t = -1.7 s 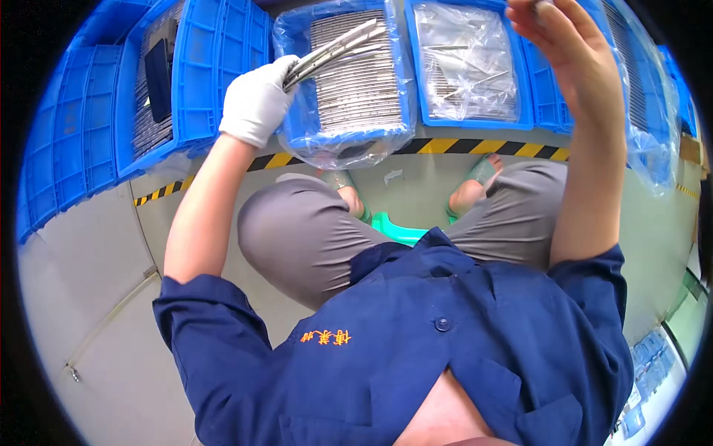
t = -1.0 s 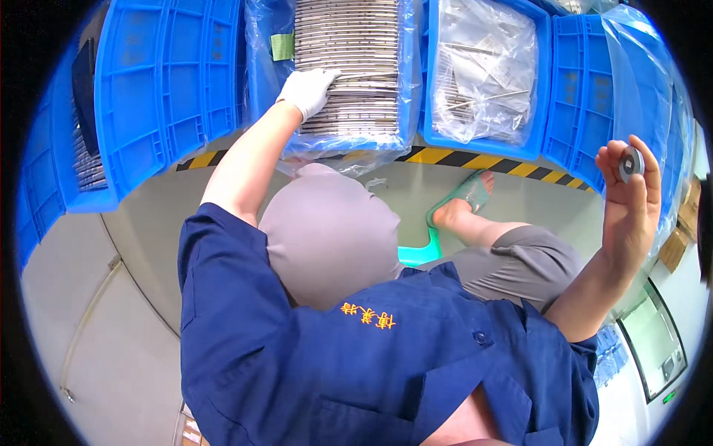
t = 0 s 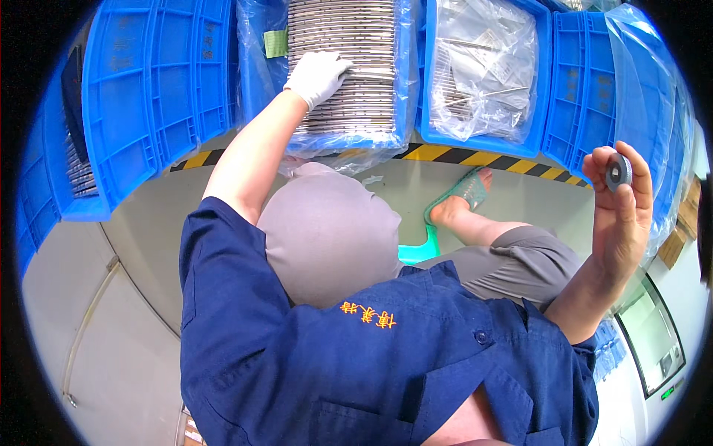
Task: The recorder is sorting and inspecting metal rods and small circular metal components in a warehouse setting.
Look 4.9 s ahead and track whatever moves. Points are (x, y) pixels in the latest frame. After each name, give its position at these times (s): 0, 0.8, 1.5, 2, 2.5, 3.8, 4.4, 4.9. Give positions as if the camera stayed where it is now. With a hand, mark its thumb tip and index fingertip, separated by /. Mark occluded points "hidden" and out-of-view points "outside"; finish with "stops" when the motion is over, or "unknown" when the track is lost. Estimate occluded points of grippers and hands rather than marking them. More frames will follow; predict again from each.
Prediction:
small round metal ring gauge: (617, 173) (612, 172) (621, 271) (654, 289) (653, 266) (659, 258) hidden hidden
bundle of steel rods: hidden hidden hidden hidden hidden (663, 79) (650, 228) (482, 269)
left hand: (345, 74)/(347, 66) (288, 58)/(304, 67) unknown
right hand: (625, 189)/(616, 140) (617, 192)/(610, 142) (604, 296)/(632, 267) (649, 301)/(663, 279) (652, 276)/(659, 257) (659, 276)/(662, 247) (675, 251)/(673, 203) (417, 322)/(427, 301)

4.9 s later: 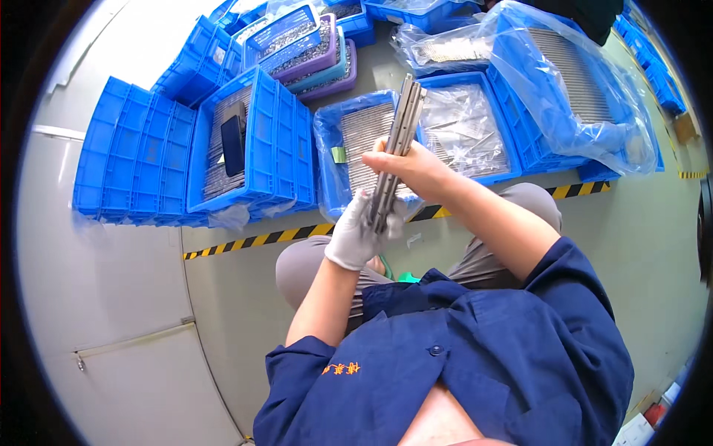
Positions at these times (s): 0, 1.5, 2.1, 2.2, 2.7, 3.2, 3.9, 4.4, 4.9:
small round metal ring gauge: hidden hidden hidden hidden hidden (446, 124) (435, 106) (426, 93) (428, 96)
bundle of steel rods: (396, 153) (385, 190) (399, 202) (417, 157) (415, 142) (368, 135) (361, 143) (369, 144) (372, 146)
left hand: (364, 187)/(392, 189) (362, 175)/(372, 165) (375, 169)/(375, 148) (357, 166)/(358, 150) (392, 172)/(425, 177) (379, 163)/(379, 177) (367, 160)/(376, 160) (373, 172)/(383, 177) (380, 172)/(386, 179)
right hand: (365, 161)/(375, 167) (401, 130)/(404, 142) (384, 184)/(379, 197) (401, 142)/(395, 153) (394, 138)/(394, 142) (435, 108)/(423, 106) (418, 147)/(401, 139) (429, 89)/(415, 80) (425, 99)/(417, 83)

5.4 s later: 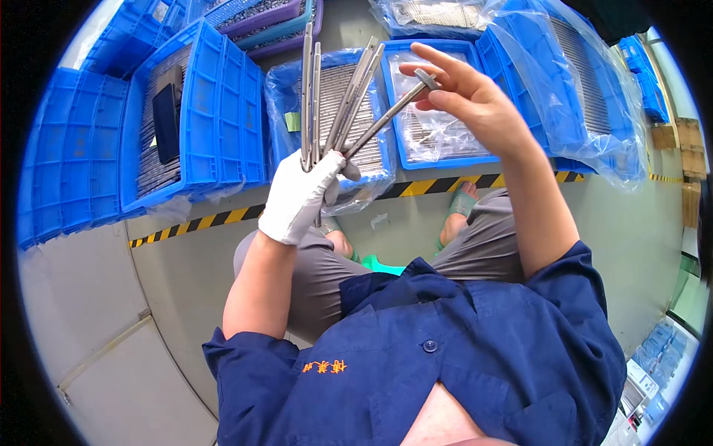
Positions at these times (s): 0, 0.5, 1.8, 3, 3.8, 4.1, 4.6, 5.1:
small round metal ring gauge: (426, 79) (440, 91) (441, 75) (442, 113) (442, 89) (447, 98) (458, 89) (456, 106)
bundle of steel rods: (336, 123) (344, 114) (346, 145) (353, 124) (373, 148) (376, 149) (376, 148) (385, 155)
left hand: (341, 151)/(350, 160) (343, 153)/(338, 148) (341, 189)/(341, 193) (342, 167)/(337, 164) (363, 194)/(372, 180) (364, 196)/(375, 189) (366, 198)/(374, 195) (377, 202)/(381, 194)
right hand: (431, 93)/(410, 59) (429, 93)/(424, 101) (447, 82)/(434, 65) (437, 124)/(430, 107) (448, 96)/(426, 79) (454, 109)/(430, 87) (461, 102)/(443, 82) (457, 125)/(439, 94)

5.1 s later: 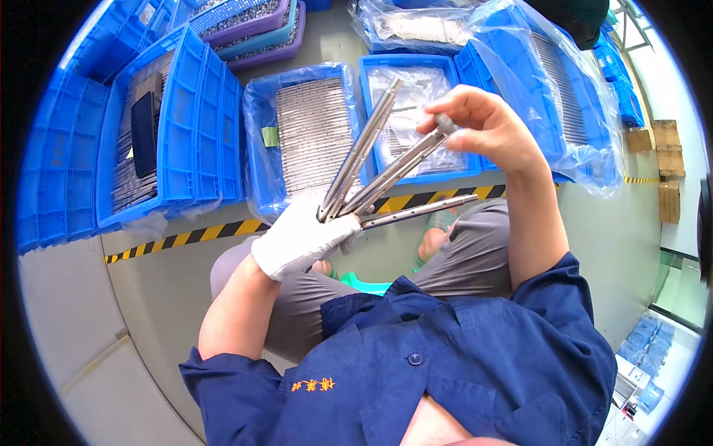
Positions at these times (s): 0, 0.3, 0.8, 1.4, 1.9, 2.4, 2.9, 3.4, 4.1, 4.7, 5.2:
small round metal ring gauge: (444, 124) (426, 126) (437, 125) (443, 133) (433, 147) (446, 133) (491, 79) hidden hidden hidden (442, 81)
bundle of steel rods: (370, 173) (365, 172) (393, 201) (394, 202) (396, 201) (397, 209) (374, 186) (365, 224) (397, 132) (345, 130) (351, 131)
left hand: (363, 222)/(364, 213) (357, 215)/(359, 217) (371, 243)/(374, 249) (374, 243)/(375, 249) (375, 243)/(372, 252) (376, 246)/(364, 258) (372, 222)/(364, 236) (375, 218)/(379, 237) (364, 151)/(390, 169) (353, 172)/(347, 191) (356, 178)/(349, 196)
right hand: (446, 143)/(427, 111) (427, 146)/(412, 118) (442, 137)/(412, 119) (452, 140)/(420, 118) (439, 156)/(425, 132) (449, 157)/(428, 124) (488, 84)/(480, 74) (367, 203)/(368, 200) (363, 140)/(368, 148) (397, 150)/(372, 130) (446, 88)/(426, 64)

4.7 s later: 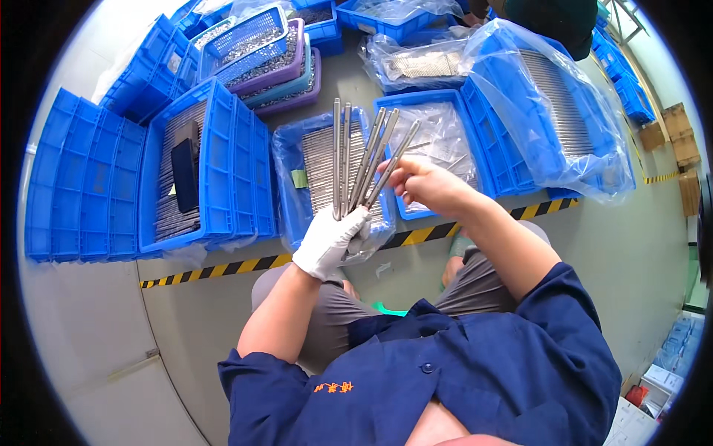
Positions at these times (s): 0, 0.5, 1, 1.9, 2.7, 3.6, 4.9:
small round metal ring gauge: hidden (435, 121) (433, 129) (447, 152) (434, 149) (438, 158) (474, 108)
bundle of steel rods: (359, 173) (363, 173) (369, 174) (372, 188) (383, 195) (406, 223) (388, 197)
left hand: (368, 208)/(364, 224) (369, 213)/(365, 229) (373, 215)/(369, 231) (370, 219)/(366, 238) (378, 233)/(371, 235) (393, 252)/(394, 260) (383, 240)/(383, 236)
right hand: (407, 186)/(385, 170) (439, 128)/(420, 107) (431, 137)/(421, 113) (448, 166)/(433, 140) (436, 162)/(425, 142) (441, 168)/(428, 151) (481, 103)/(465, 95)

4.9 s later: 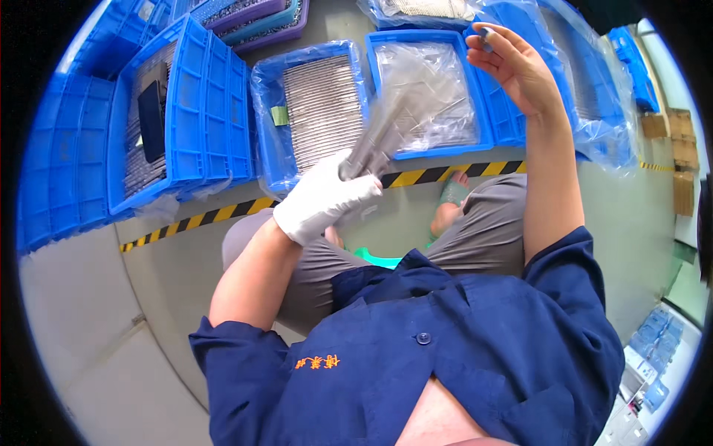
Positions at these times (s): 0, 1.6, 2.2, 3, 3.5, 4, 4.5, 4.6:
small round metal ring gauge: (487, 40) (477, 87) (472, 85) (440, 112) (568, 84) (625, 142) (629, 155) (630, 150)
bundle of steel rods: (382, 128) (331, 112) hidden hidden hidden hidden hidden hidden
left hand: (376, 178)/(375, 173) (335, 125)/(329, 108) (311, 122)/(293, 117) (294, 112)/(286, 105) (501, 50)/(505, 50) (540, 83)/(523, 65) (537, 89)/(523, 78) (541, 87)/(527, 78)
right hand: (497, 36)/(477, 26) (478, 86)/(471, 77) (474, 84)/(465, 76) (426, 124)/(428, 102) (564, 92)/(570, 79) (624, 144)/(626, 141) (632, 156)/(626, 146) (633, 152)/(627, 141)

